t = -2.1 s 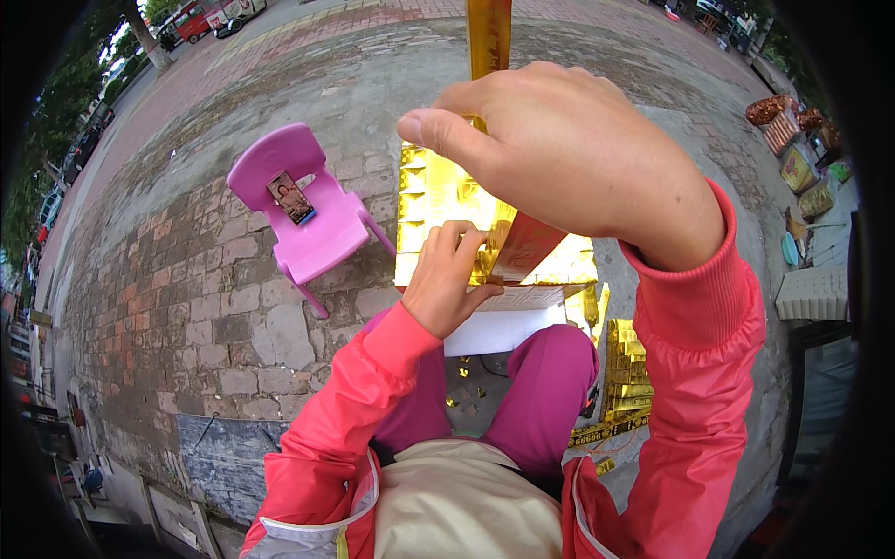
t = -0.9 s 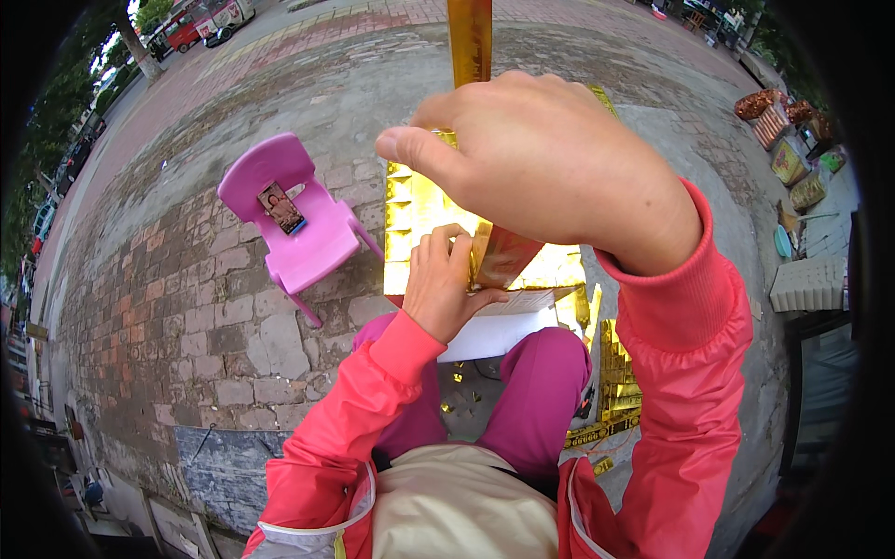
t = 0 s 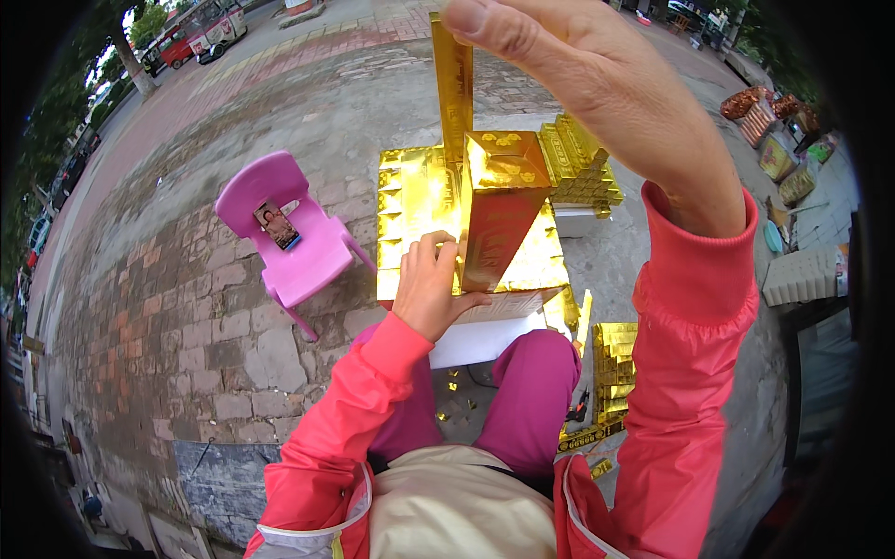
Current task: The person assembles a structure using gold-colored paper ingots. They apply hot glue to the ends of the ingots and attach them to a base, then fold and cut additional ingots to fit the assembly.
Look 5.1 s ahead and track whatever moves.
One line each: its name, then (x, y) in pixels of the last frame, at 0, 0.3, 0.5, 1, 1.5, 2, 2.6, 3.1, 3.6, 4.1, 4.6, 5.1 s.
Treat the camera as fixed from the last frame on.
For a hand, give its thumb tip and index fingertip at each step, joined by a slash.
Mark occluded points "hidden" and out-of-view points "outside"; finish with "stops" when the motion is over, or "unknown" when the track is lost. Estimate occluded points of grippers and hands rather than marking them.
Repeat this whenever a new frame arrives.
long gold bar of two joined paper ingots: (594, 433) (594, 433) (594, 433) (594, 433) (594, 433) (594, 433) (594, 433) (594, 433) (594, 433) (594, 433) (606, 429) (624, 420)
left hand: (480, 298)/(464, 252) (467, 297)/(457, 254) (467, 296)/(457, 255) (450, 289)/(429, 236) (408, 273)/(385, 246) (466, 339)/(421, 299) (363, 279)/(367, 254) (379, 307)/(369, 283) (350, 290)/(358, 279) (343, 286)/(355, 270) (370, 294)/(367, 273) (384, 292)/(375, 267)
right hand: (450, 44)/(457, 54) (579, 184)/(566, 177) (573, 234)/(565, 225) (561, 280)/(570, 268) (562, 269)/(549, 280) (574, 204)/(562, 208) (567, 190)/(554, 185) (571, 208)/(557, 212) (584, 399)/(581, 399) (588, 443)/(588, 451) (581, 428)/(581, 440) (605, 425)/(595, 433)

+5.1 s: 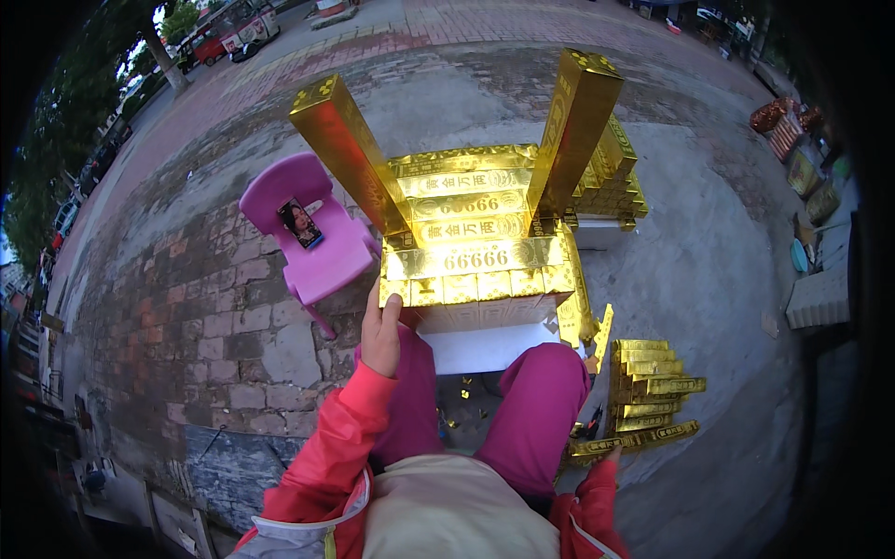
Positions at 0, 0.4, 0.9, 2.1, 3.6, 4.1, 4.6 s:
long gold bar of two joined paper ingots: (636, 440) (813, 261) (487, 60) (490, 78) (503, 64) (510, 75) (509, 76)
left hand: (393, 296)/(387, 270) (378, 279)/(366, 252) (253, 151)/(281, 108) (279, 118)/(291, 79) (261, 114)/(274, 88) (305, 131)/(302, 100) (319, 126)/(314, 97)
right hand: (616, 444)/(606, 452) (746, 347)/(765, 337) (611, 66)/(595, 6) (651, 111)/(634, 95) (646, 91)/(631, 64) (646, 94)/(631, 74) (638, 95)/(627, 67)

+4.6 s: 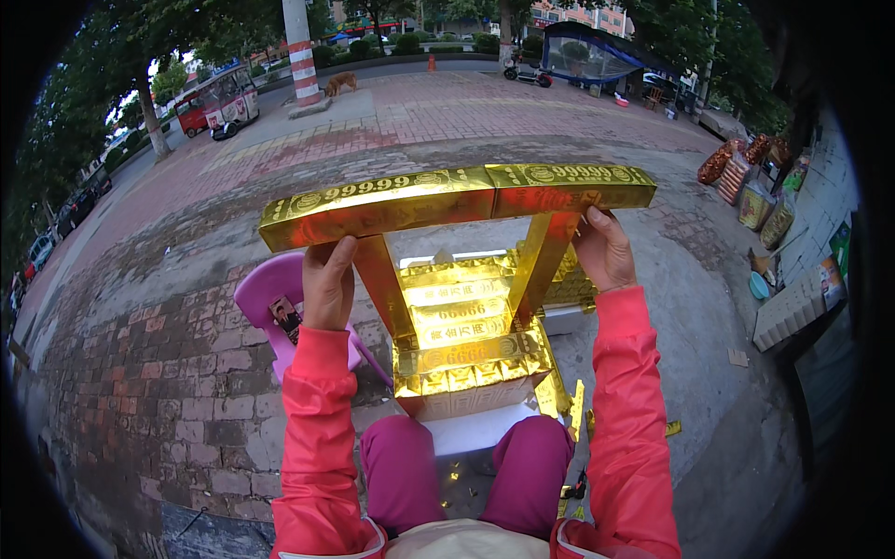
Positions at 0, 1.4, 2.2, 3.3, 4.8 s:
long gold bar of two joined paper ingots: (487, 193) (487, 190) (470, 399) (466, 419) (479, 466)
left hand: (347, 243)/(339, 215) (326, 251)/(309, 212) (431, 456)/(440, 386) (426, 426)/(440, 400) (463, 499)/(459, 451)
right hand: (593, 210)/(584, 186) (616, 215)/(607, 177) (635, 391)/(607, 353) (570, 399)/(546, 386) (493, 459)/(497, 447)

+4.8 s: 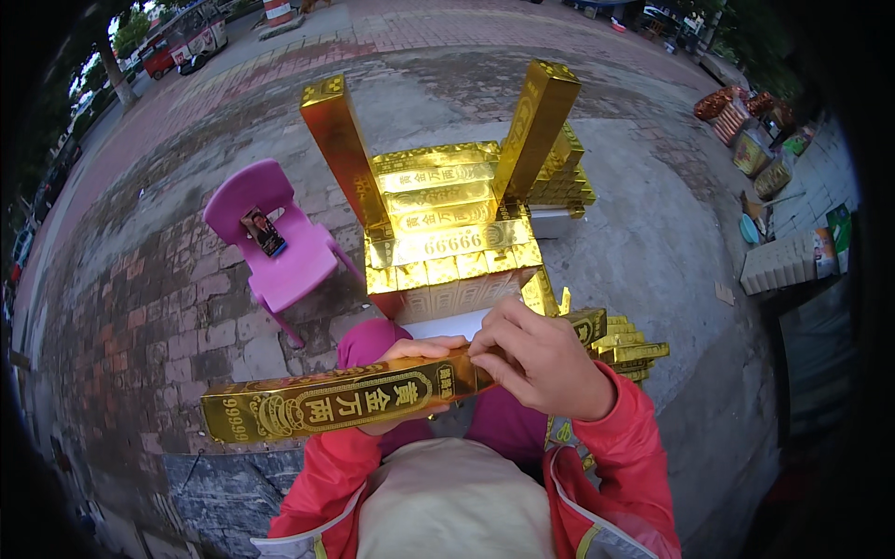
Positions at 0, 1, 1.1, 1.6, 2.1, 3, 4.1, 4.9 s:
long gold bar of two joined paper ingots: (464, 372) (466, 384) (466, 384) (450, 362) (437, 371) (442, 366) (459, 375) (447, 375)
left hand: (448, 412)/(441, 354) (441, 419)/(446, 360) (442, 417)/(444, 359) (425, 400)/(417, 344) (411, 407)/(407, 350) (431, 403)/(414, 346) (445, 404)/(436, 355) (430, 405)/(426, 354)
right hand: (480, 363)/(484, 349) (484, 377)/(487, 366) (483, 377)/(487, 366) (489, 350)/(488, 332) (448, 399)/(443, 344) (453, 368)/(443, 333) (476, 369)/(471, 357) (468, 370)/(463, 359)

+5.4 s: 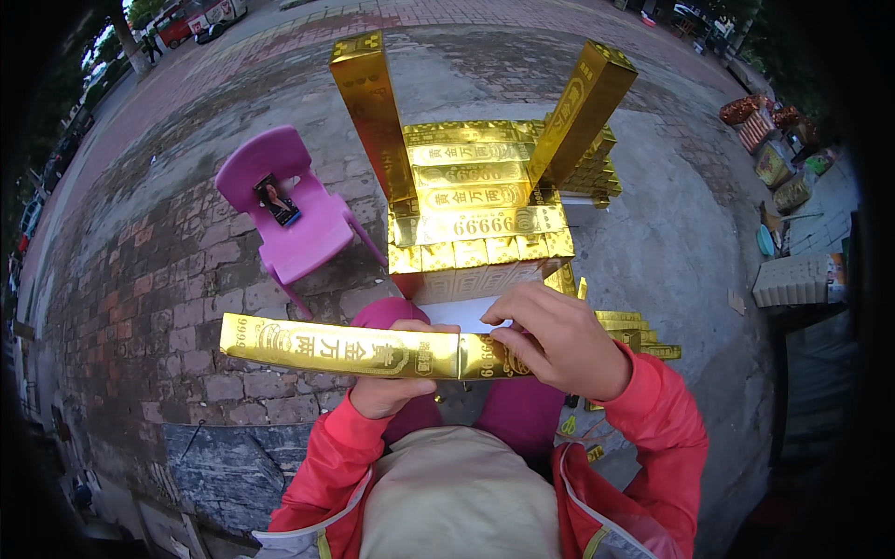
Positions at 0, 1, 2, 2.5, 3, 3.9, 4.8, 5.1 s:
long gold bar of two joined paper ingots: (460, 356) (466, 370) (479, 366) (483, 374) (479, 364) (473, 377) (476, 390) (474, 378)
left hand: (434, 389)/(430, 329) (445, 399)/(446, 348) (444, 412)/(464, 394) (453, 417)/(476, 406) (424, 398)/(449, 352) (434, 398)/(454, 359) (466, 422)/(456, 337) (455, 406)/(453, 364)
right hand: (500, 339)/(496, 322) (491, 371)/(496, 362) (509, 381)/(510, 363) (509, 400)/(509, 389) (516, 380)/(524, 371) (488, 387)/(492, 365) (488, 377)/(497, 372) (482, 388)/(491, 379)

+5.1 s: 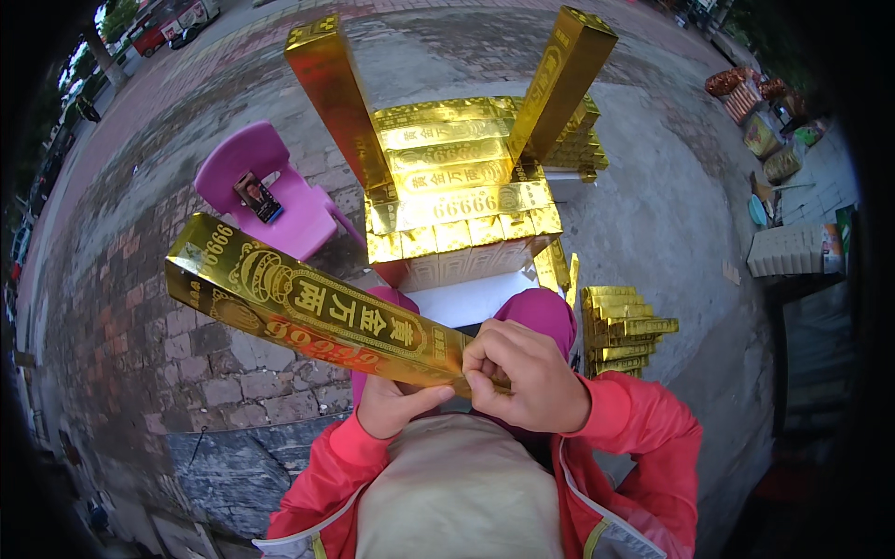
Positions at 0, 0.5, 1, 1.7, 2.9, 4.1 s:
long gold bar of two joined paper ingots: (464, 366) (463, 365) (465, 365) (407, 366) (372, 372) (370, 353)
left hand: (447, 395)/(442, 353) (444, 393)/(444, 352) (443, 394)/(443, 354) (396, 398)/(391, 341) (356, 411)/(351, 343) (351, 376)/(360, 319)
right hand: (473, 377)/(481, 367) (471, 378)/(479, 366) (472, 373)/(479, 366) (538, 302)/(535, 296) (474, 390)/(483, 378) (469, 389)/(470, 371)

